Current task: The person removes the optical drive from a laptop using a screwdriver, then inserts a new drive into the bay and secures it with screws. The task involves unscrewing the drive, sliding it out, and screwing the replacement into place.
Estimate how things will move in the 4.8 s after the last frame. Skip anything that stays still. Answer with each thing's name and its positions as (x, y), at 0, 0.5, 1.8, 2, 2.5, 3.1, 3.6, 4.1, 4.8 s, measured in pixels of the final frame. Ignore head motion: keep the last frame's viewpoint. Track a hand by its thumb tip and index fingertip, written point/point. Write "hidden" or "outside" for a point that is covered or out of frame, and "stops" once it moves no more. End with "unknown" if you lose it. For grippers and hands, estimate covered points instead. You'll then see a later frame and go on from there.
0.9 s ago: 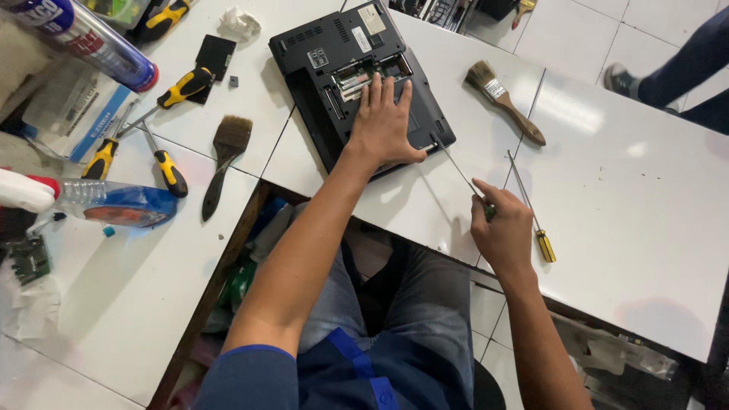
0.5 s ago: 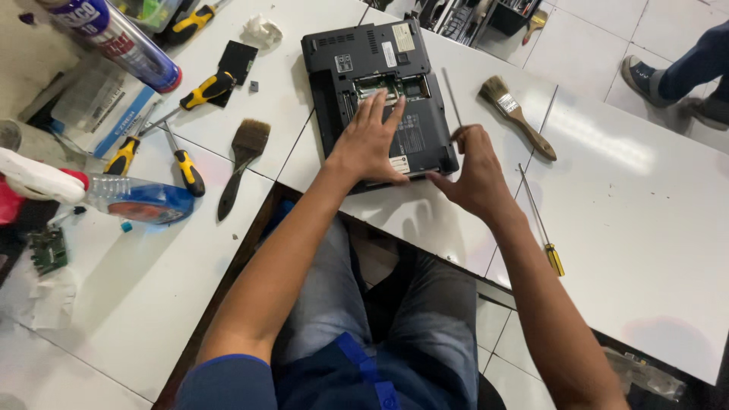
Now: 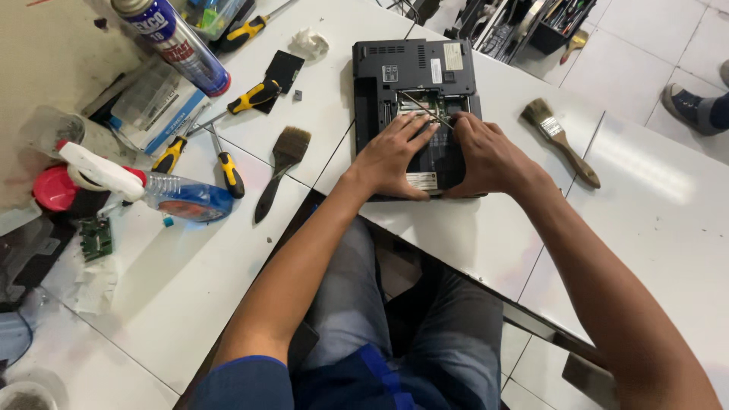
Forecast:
black laptop: (417, 118) (417, 122) (412, 127) (420, 126) (421, 135) (423, 142) (424, 147) (427, 154) (429, 156)
long screwdriver with green handle: (437, 117) (441, 120) (510, 185) (516, 196) (548, 210) (556, 149) (549, 124) (529, 125) (532, 117)
left hand: (426, 204)/(439, 127) (430, 202)/(439, 122) (452, 204)/(449, 138) (479, 193)/(461, 132) (494, 189)/(461, 134) (431, 111)/(416, 91) (392, 115)/(361, 90) (401, 132)/(369, 100) (398, 133)/(355, 95)
right hand: (447, 201)/(459, 145) (445, 200)/(460, 146) (512, 207)/(515, 205) (538, 224)/(525, 205) (574, 229)/(555, 214) (509, 178)/(529, 180) (519, 162)/(529, 159) (512, 153)/(522, 158) (508, 149)/(525, 154)

